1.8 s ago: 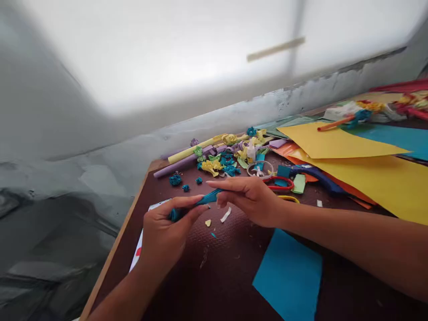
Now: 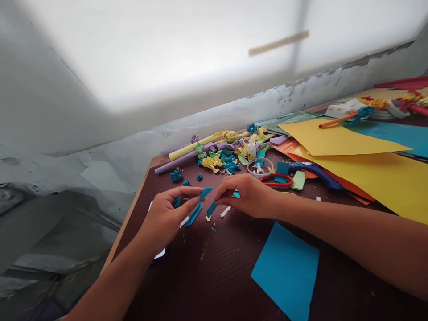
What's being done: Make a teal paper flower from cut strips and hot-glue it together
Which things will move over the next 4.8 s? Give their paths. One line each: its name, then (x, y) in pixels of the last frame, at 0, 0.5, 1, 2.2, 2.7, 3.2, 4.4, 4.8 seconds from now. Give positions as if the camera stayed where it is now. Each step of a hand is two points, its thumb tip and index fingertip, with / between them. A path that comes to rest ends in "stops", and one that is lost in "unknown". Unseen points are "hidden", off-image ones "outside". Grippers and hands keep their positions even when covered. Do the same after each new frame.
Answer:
bunch of teal paper strips: (206, 198) (212, 205) (205, 210) (208, 212) (211, 217) (209, 216) (206, 197) (206, 191)
left hand: (204, 196)/(201, 192) (190, 206)/(188, 214) (204, 207)/(204, 214) (209, 203)/(206, 211) (212, 205)/(207, 221) (212, 210)/(212, 224) (210, 206)/(214, 202) (209, 197)/(211, 208)
right hand: (217, 202)/(215, 203) (220, 199)/(220, 200) (217, 203)/(217, 204) (217, 200)/(217, 201) (216, 202)/(217, 203) (213, 211)/(214, 203) (217, 194)/(210, 185) (216, 189)/(213, 185)

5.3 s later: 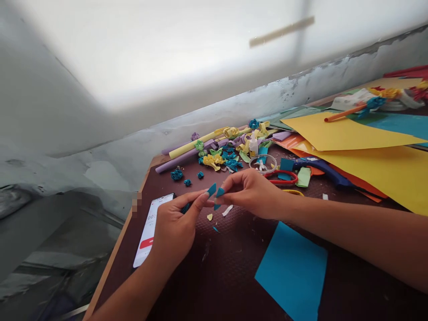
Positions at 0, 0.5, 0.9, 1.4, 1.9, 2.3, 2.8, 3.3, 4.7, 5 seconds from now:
bunch of teal paper strips: (214, 192) (220, 189) (210, 194) (218, 194) (210, 188) (211, 190) (215, 196) (217, 195) (211, 189) (206, 196)
left hand: (208, 194)/(211, 195) (213, 203)/(221, 190) (205, 198)/(204, 192) (208, 206)/(220, 194) (200, 200)/(206, 191) (196, 205)/(206, 191) (202, 210)/(212, 194) (202, 210)/(216, 197) (203, 194)/(196, 194) (205, 198)/(199, 201)
right hand: (211, 204)/(220, 200) (213, 201)/(212, 178) (217, 195)/(214, 188) (217, 199)/(214, 190) (216, 193)/(220, 179) (219, 202)/(229, 181) (217, 211)/(224, 196) (216, 204)/(226, 200) (217, 193)/(216, 188) (215, 203)/(216, 198)

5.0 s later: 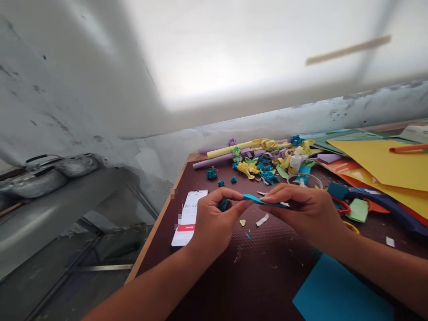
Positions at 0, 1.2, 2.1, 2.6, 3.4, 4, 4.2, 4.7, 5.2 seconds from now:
bunch of teal paper strips: (253, 199) (248, 201) (253, 195) (255, 192) (256, 210) (262, 197) (261, 197) (256, 203) (249, 207)
left hand: (252, 201)/(243, 202) (249, 203)/(250, 200) (244, 201)/(251, 200) (247, 207)/(259, 209) (259, 206)/(262, 200) (259, 204)/(258, 194) (259, 205)/(257, 194) (256, 201)/(258, 198) (249, 211)/(252, 213)
right hand: (263, 208)/(264, 203) (259, 205)/(252, 199) (268, 196)/(257, 191) (265, 194)/(258, 189) (261, 206)/(262, 205) (262, 199)/(256, 179) (266, 199)/(250, 181) (266, 201)/(254, 200) (260, 202)/(253, 204)

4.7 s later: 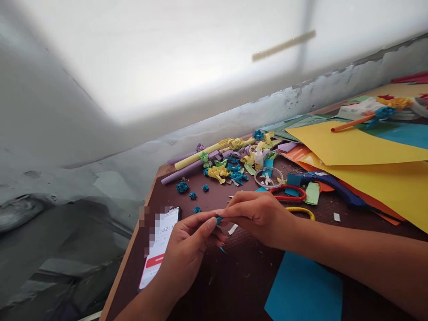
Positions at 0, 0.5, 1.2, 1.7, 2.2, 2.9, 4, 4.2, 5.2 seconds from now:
bunch of teal paper strips: (218, 220) (215, 224) (236, 206) (231, 222) (231, 223) hidden (208, 197) (224, 207) (225, 206)
left hand: (218, 219)/(222, 212) (216, 227)/(221, 227) (229, 215)/(226, 230) (228, 227)/(224, 243) (224, 214)/(218, 241) (232, 226)/(227, 241) (208, 207)/(220, 206) (221, 214)/(233, 210) (224, 213)/(233, 206)
right hand: (227, 217)/(216, 217) (222, 219)/(216, 222) (238, 193)/(250, 221) (223, 227)/(234, 224) (226, 214)/(256, 236) (226, 222)/(245, 222) (224, 201)/(235, 187) (224, 205)/(231, 183) (221, 211)/(228, 196)

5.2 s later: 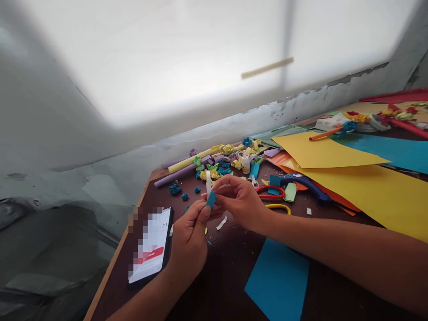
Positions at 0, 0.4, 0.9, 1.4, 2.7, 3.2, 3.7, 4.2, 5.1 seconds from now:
bunch of teal paper strips: (211, 200) (213, 200) (200, 193) (209, 198) (211, 199) (213, 201) (215, 203) (213, 198) (211, 197)
white tape strip: (209, 181) (206, 185) (207, 196) (207, 206) (222, 216) (228, 211) (233, 211) (231, 212) hidden
left hand: (210, 206)/(219, 201) (213, 206)/(221, 203) (202, 199)/(207, 206) (210, 205)/(214, 212) (213, 205)/(216, 213) (222, 212)/(225, 205) (229, 220)/(227, 203) (220, 207)/(224, 203) (212, 202)/(208, 199)
right hand: (207, 202)/(214, 192) (209, 198)/(205, 185) (206, 202)/(211, 204) (207, 207)/(212, 210) (210, 203)/(215, 206) (213, 201)/(217, 204) (216, 200)/(219, 202) (215, 202)/(218, 203) (212, 200)/(213, 202)

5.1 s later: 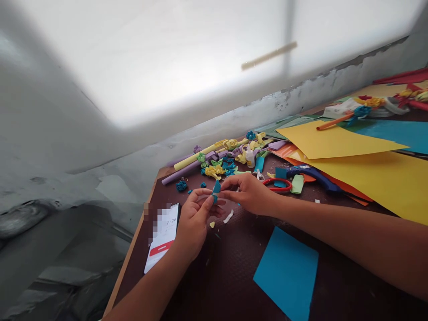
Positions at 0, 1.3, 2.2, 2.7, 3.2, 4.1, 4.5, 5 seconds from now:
white tape strip: hidden (224, 204) (225, 208) (223, 210) (223, 212) (226, 231) (229, 229) (232, 231)
left hand: (217, 196)/(214, 193) (203, 199)/(211, 187) (212, 197)/(212, 192) (211, 195)/(213, 191) (208, 198)/(213, 195) (202, 199)/(209, 195) (207, 197)/(210, 194) (207, 210)/(215, 197)
right hand: (217, 194)/(218, 196) (215, 192)/(213, 191) (215, 195)/(216, 189) (216, 196)/(214, 189) (211, 198)/(212, 194) (207, 208)/(210, 188) (209, 205)/(210, 189) (211, 202)/(212, 192)

